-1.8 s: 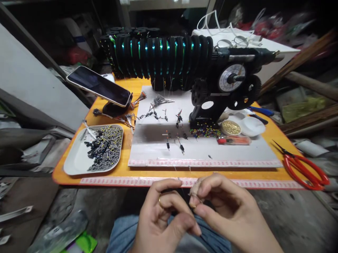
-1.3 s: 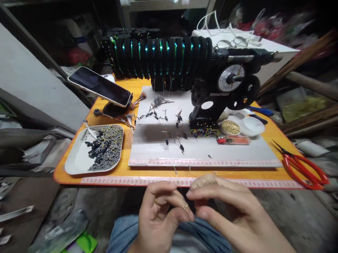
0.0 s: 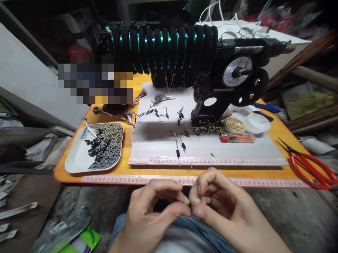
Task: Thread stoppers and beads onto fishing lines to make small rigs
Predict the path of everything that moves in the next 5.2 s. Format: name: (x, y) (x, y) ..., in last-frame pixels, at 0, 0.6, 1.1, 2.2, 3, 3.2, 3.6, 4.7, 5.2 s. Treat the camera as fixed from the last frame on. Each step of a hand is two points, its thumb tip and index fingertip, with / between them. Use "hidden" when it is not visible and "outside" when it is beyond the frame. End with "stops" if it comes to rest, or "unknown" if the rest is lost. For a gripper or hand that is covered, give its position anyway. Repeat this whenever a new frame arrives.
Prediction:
fishing line rig with black sinker: (178, 153) (171, 155) (169, 145) (182, 157) (165, 158) (160, 157) (163, 155) (168, 157) (164, 158)
left hand: (186, 208)/(182, 193) (182, 214)/(214, 211) (176, 191)/(199, 184) (193, 188)/(210, 164) (173, 181)/(182, 185) (170, 180)/(179, 184) (175, 176)/(185, 174) (186, 185)/(186, 194) (181, 183)/(191, 184)
right hand: (192, 201)/(199, 198) (190, 193)/(197, 193) (201, 197)/(197, 190) (216, 195)/(233, 200) (207, 191)/(192, 189) (203, 184)/(194, 188) (196, 187)/(186, 189) (194, 193)/(191, 206) (192, 182)/(189, 186)

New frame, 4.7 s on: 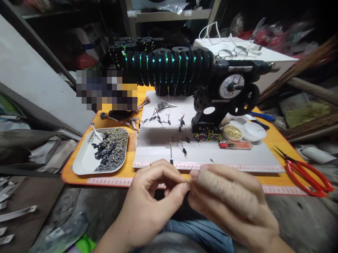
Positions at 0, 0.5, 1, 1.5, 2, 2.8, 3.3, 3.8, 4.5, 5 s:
fishing line rig with black sinker: (171, 161) (167, 162) (172, 158) (165, 156) (161, 156) (172, 158) (171, 159) (172, 153) (185, 143) (180, 145)
small brass swivel: hidden hidden (180, 176) (180, 170) (183, 175) (188, 183) (189, 182) hidden hidden hidden
left hand: (187, 186)/(187, 195) (183, 185)/(192, 185) (180, 177)/(176, 180) (175, 175)/(178, 176) (176, 178)/(185, 178) (187, 184)/(187, 188) (187, 183)/(190, 184) (172, 184)/(186, 171) (176, 165)/(179, 166) (174, 165)/(178, 166)
right hand: (195, 194)/(192, 204) (193, 184)/(190, 187) (189, 179)/(181, 174) (187, 174)/(183, 171) (192, 182)/(190, 181) (188, 186)/(192, 193) (198, 184)/(191, 180) (194, 182)/(189, 178) (198, 168)/(195, 164) (198, 168)/(194, 164)

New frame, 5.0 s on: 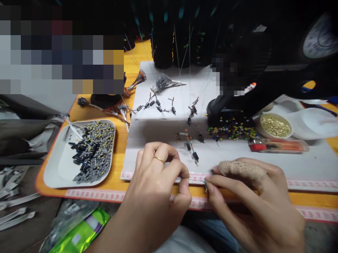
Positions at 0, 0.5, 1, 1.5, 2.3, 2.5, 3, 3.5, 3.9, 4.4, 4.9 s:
fishing line rig with black sinker: (189, 146) (185, 153) (193, 153) (203, 145) (197, 167) (192, 184) (187, 197) (199, 194) (200, 214) (199, 207) (212, 203)
left hand: (178, 177)/(184, 181) (177, 177)/(184, 182) (176, 178)/(185, 183) (175, 177)/(183, 183) (184, 232)/(196, 246) (194, 238)/(214, 213) (209, 224)/(232, 239) outside (221, 224)/(232, 242) (210, 217)/(243, 250) (213, 234)/outside
right hand: (214, 182)/(210, 179) (224, 183)/(219, 180) (230, 183)/(226, 181) (228, 182)/(223, 179) (241, 246)/(237, 245) outside outside outside outside unknown

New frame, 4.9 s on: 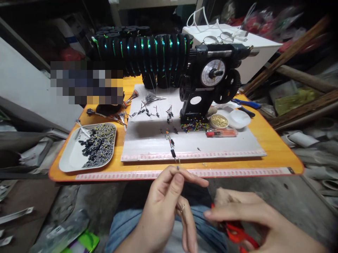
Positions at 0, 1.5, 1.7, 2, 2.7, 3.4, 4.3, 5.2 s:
red-handled scissors: (236, 232) hidden hidden (276, 148) stops
fishing line rig with black sinker: (173, 153) (165, 150) (166, 155) (162, 153) (165, 143) (155, 140) hidden hidden
left hand: (177, 172)/(193, 182) (171, 176)/(183, 191) (175, 187)/(187, 202) (182, 196)/(188, 199) (179, 193)/(181, 203) (156, 178)/(155, 177) (180, 224)/(185, 224) (149, 93)/(150, 98)

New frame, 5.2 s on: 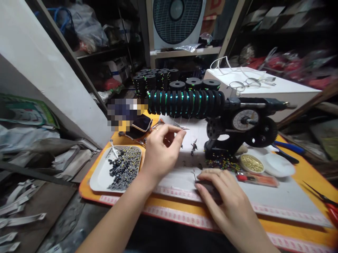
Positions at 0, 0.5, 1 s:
fishing line rig with black sinker: hidden (191, 179) (184, 171)
left hand: (184, 132)/(183, 136) (189, 164)/(197, 157) (185, 174)/(190, 156)
right hand: (201, 186)/(199, 182) (177, 128)/(173, 133) (174, 127)/(175, 129)

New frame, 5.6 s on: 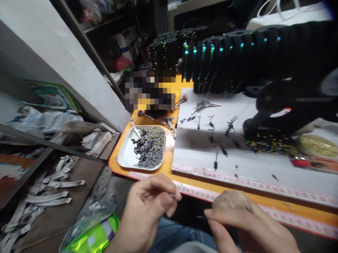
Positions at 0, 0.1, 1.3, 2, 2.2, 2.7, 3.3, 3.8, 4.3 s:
fishing line rig with black sinker: hidden (208, 163) (219, 164) (225, 158) (227, 157) (232, 157) (238, 156) (222, 160) (215, 160)
small brass swivel: hidden hidden hidden hidden hidden hidden (263, 219) (260, 223) (257, 227)
left hand: (171, 191)/(171, 193) (189, 200)/(192, 204) (197, 205)/(201, 209) (239, 245)/outside unknown

